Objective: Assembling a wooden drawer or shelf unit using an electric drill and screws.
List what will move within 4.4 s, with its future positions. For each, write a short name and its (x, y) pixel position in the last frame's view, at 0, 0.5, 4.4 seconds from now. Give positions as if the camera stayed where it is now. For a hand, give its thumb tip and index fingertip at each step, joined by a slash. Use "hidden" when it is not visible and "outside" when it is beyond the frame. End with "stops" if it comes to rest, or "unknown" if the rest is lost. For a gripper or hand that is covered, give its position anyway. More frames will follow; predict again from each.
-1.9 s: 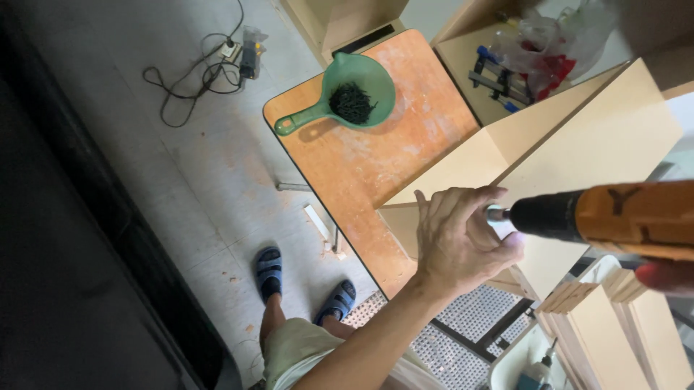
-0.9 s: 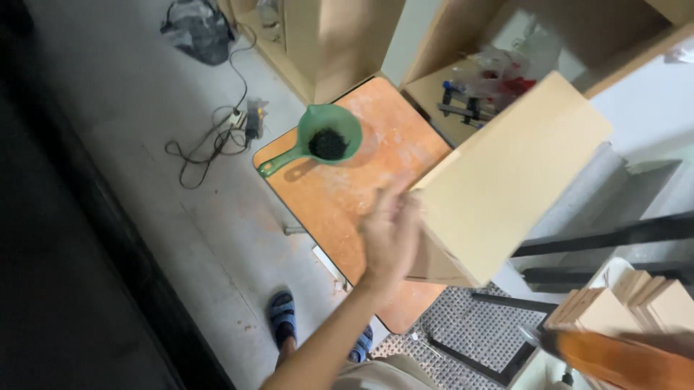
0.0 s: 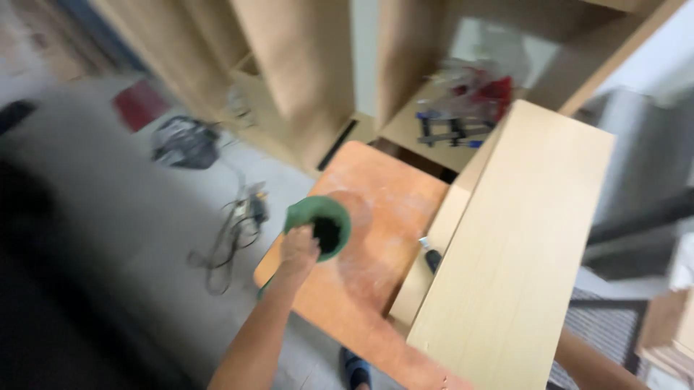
orange cordless drill: (433, 259) hidden (405, 300)
wooden drawer frame: (515, 249) (515, 249) (501, 257)
left hand: (316, 241)/(310, 229) (312, 249)/(315, 249) (492, 366)/(405, 321)
right hand: (460, 290)/(451, 276) (515, 330)/(515, 312) unknown

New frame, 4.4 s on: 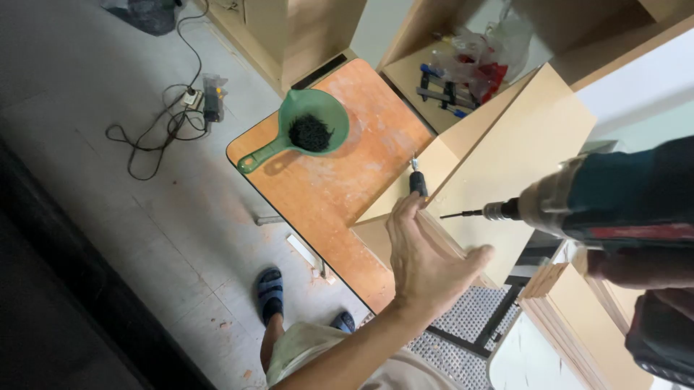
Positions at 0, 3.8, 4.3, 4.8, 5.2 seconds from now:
wooden drawer frame: (499, 173) (530, 188) (531, 197) (491, 188) (446, 184)
left hand: (481, 244)/(420, 195) (460, 226)/(470, 192) (461, 238)/(476, 207) (450, 231)/(453, 208) (448, 229)/(438, 189)

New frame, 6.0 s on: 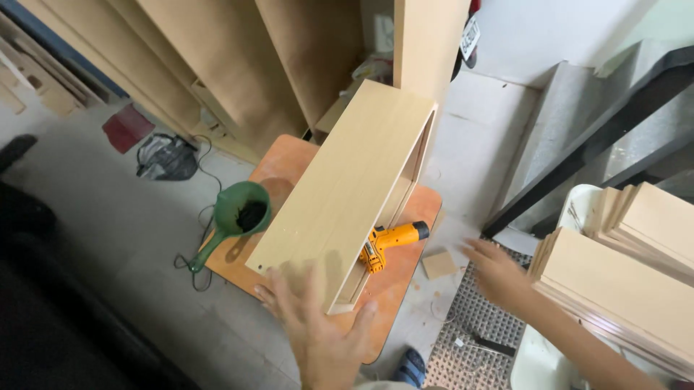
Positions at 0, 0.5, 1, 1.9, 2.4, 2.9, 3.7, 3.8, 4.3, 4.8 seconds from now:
orange cordless drill: (382, 242) (394, 257) (678, 288) (667, 293) stops
wooden drawer frame: (347, 195) (358, 187) (372, 217) (370, 263) (346, 230) (334, 211) (328, 201) (332, 200) (327, 195) (321, 204)
left hand: (370, 304)/(309, 264) (399, 224)/(351, 153) (349, 267)/(369, 183) (305, 222)/(366, 241) (304, 260)/(308, 218) (303, 237)/(313, 195) (283, 306)/(269, 269) (282, 292)/(273, 267) (303, 306)/(313, 292) (311, 305)/(309, 289)
right hand: (480, 274)/(459, 243) (424, 267)/(413, 247) (655, 330)/outside (467, 333)/(460, 316) (381, 336)/(400, 311) (332, 322)/(379, 297) (343, 308)/(366, 296) (341, 309)/(363, 298) (328, 305)/(345, 294) (336, 306)/(351, 294)

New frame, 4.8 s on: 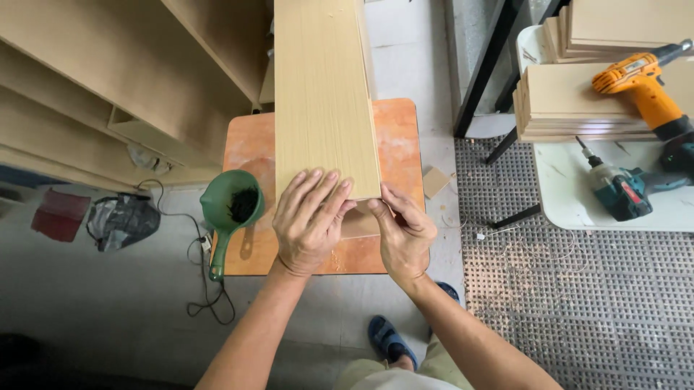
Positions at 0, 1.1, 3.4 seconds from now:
orange cordless drill: (638, 82) (638, 82) outside
wooden drawer frame: (323, 103) (326, 107) (285, 140)
left hand: (355, 200)/(349, 180) (355, 200)/(350, 180) (335, 197)/(312, 174)
right hand: (373, 205)/(382, 189) (382, 200)/(391, 187) (573, 25)/(564, 25)

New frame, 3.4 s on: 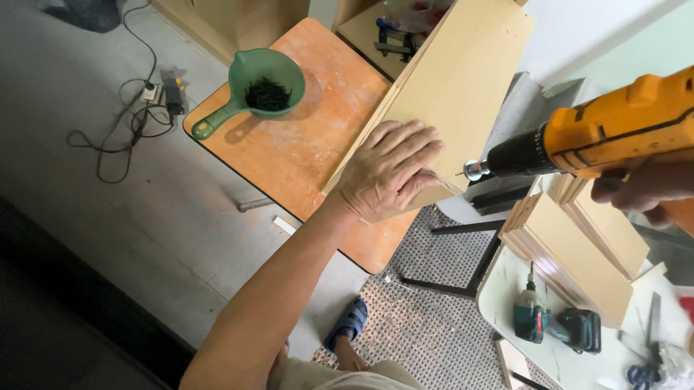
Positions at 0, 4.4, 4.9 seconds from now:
wooden drawer frame: (450, 97) (440, 89) (489, 84)
left hand: (438, 179)/(439, 144) (452, 188)/(456, 147) (471, 194)/(472, 147)

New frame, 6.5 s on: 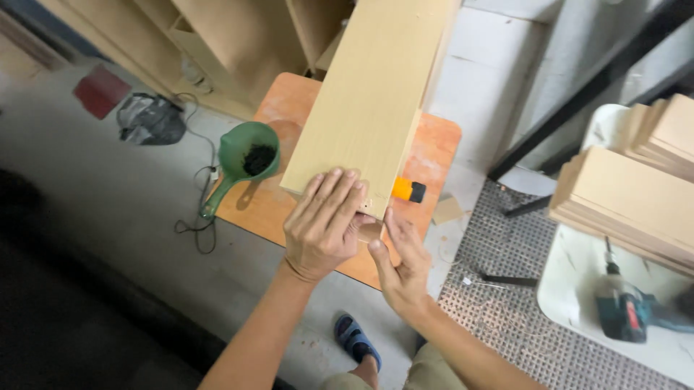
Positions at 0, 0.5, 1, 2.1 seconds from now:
orange cordless drill: (403, 190) (403, 190) hidden (601, 115)
wooden drawer frame: (369, 97) (356, 101) (359, 95) (337, 132)
left hand: (363, 208)/(360, 182) (361, 214)/(358, 177) (363, 212)/(357, 173) (382, 224)/(363, 177)
right hand: (378, 239)/(392, 209) (401, 221)/(403, 201) (396, 162)/(380, 161) (644, 204)/(632, 174)

